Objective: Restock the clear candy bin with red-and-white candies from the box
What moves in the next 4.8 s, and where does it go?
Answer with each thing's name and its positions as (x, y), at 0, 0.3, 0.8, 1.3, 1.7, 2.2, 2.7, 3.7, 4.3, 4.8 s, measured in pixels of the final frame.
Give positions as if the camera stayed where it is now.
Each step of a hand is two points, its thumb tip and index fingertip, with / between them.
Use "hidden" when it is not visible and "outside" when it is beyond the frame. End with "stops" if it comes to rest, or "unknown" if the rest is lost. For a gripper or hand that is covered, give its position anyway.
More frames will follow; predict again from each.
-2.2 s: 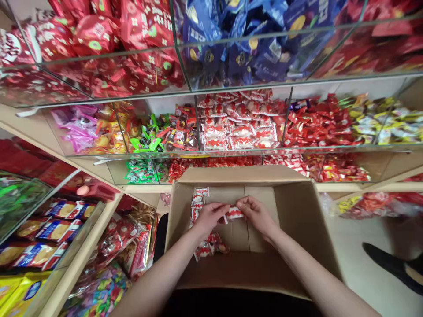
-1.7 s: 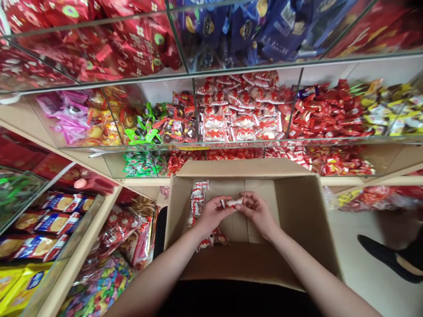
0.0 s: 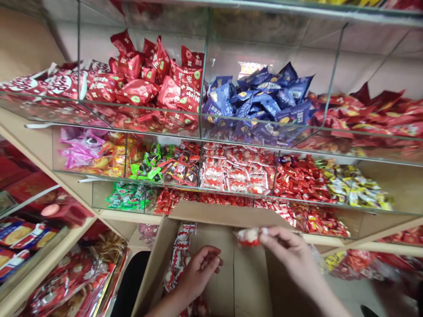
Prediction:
red-and-white wrapped candy: (249, 236) (245, 181) (245, 170) (240, 160) (225, 239) (244, 209) (261, 184) (256, 183) (255, 186) (258, 187)
left hand: (219, 256)/(221, 256) (224, 274)/(225, 271) (225, 283)/(227, 279) (222, 290)/(228, 284) (212, 249)/(226, 255) (212, 247)/(220, 249) (224, 272)/(228, 269) (229, 281)/(229, 276) (227, 284)/(228, 280) outside
right hand: (262, 237)/(260, 239) (255, 180)/(258, 184) (251, 166)/(254, 168) (247, 161)/(252, 160) (232, 223)/(229, 223) (216, 281)/(207, 267) (266, 191)/(267, 186) (256, 179)/(252, 178) (261, 183)/(257, 175) unknown

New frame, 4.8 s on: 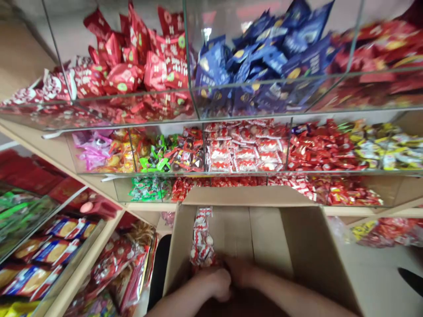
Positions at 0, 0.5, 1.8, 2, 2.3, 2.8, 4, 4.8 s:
red-and-white wrapped candy: hidden hidden (237, 235) (237, 236) (237, 236) (236, 235) (242, 226) (239, 177)
left hand: (231, 297)/(220, 288) (234, 247)/(232, 239) (237, 235)/(234, 232) (237, 236)/(234, 232) (236, 236)/(233, 231) (235, 235)/(232, 230) (230, 231)/(230, 229) (231, 228)/(233, 225)

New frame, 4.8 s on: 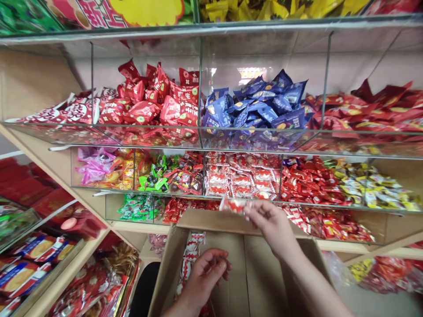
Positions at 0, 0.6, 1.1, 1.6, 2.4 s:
red-and-white wrapped candy: (235, 206) (216, 169) (216, 171) (216, 171) (220, 169)
left hand: (225, 261)/(227, 258) (227, 283)/(229, 280) (235, 294)/(235, 290) (220, 195)/(224, 179) (219, 199)/(215, 183)
right hand: (244, 209)/(247, 215) (224, 169)/(224, 168) (224, 172)/(223, 164) (226, 173)/(224, 168) (232, 172)/(230, 168)

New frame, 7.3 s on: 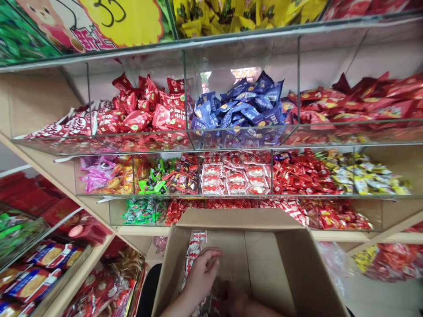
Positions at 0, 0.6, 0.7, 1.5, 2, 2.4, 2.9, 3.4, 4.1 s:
red-and-white wrapped candy: hidden (240, 240) (241, 242) (241, 233) (243, 245) (251, 223) (237, 170) (238, 169) (240, 168)
left hand: (219, 259)/(222, 253) (241, 238)/(237, 228) (237, 235)/(237, 231) (242, 236)/(234, 221) (244, 260)/(245, 233) (248, 227)/(244, 222) (232, 168)/(234, 167) (232, 171)/(231, 174) (235, 170)/(232, 172)
right hand: (221, 304)/(219, 303) (252, 240)/(253, 243) (253, 239)/(254, 244) (251, 239)/(256, 240) (250, 256)/(247, 235) (258, 229)/(259, 216) (243, 175)/(242, 175) (244, 176)/(241, 171) (238, 181)/(238, 177)

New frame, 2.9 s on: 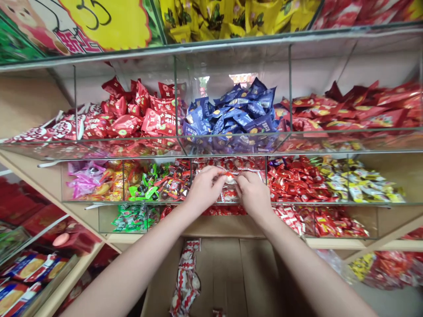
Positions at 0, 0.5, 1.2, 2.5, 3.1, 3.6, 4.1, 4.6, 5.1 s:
red-and-white wrapped candy: (218, 313) (218, 313) (218, 313) (218, 313) (218, 313) (218, 300) (218, 293) (216, 263) (203, 248)
left hand: (225, 176)/(228, 174) (226, 179)/(225, 182) (229, 178)/(226, 179) (221, 173)/(222, 173) (222, 176)/(222, 172) (227, 267)/(236, 263) (218, 279)/(220, 265) (228, 274)/(228, 254) (212, 255)/(212, 237)
right hand: (237, 183)/(236, 183) (238, 184)/(235, 179) (232, 189)/(232, 185) (236, 182)/(232, 172) (239, 184)/(235, 179) unknown

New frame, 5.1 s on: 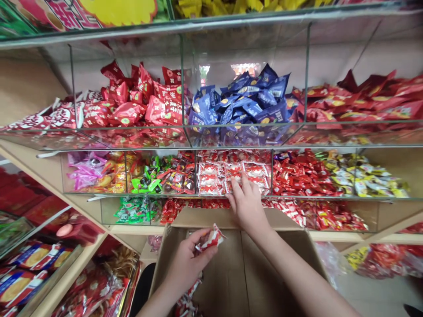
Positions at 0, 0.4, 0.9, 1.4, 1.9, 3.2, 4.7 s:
red-and-white wrapped candy: (210, 240) (212, 245) (214, 230) (227, 238) (233, 248) (212, 239) (230, 162)
left hand: (217, 246)/(216, 229) (217, 253)/(217, 237) (223, 237)/(221, 221) (224, 231)/(227, 226) (227, 240)/(229, 231) (225, 243)/(217, 216) (222, 267)/(222, 269)
right hand: (229, 193)/(231, 178) (223, 189)/(228, 176) (230, 214)/(226, 211) (240, 231)/(236, 238) (246, 244)/(243, 241) (236, 253)/(230, 255) (235, 165)/(233, 163)

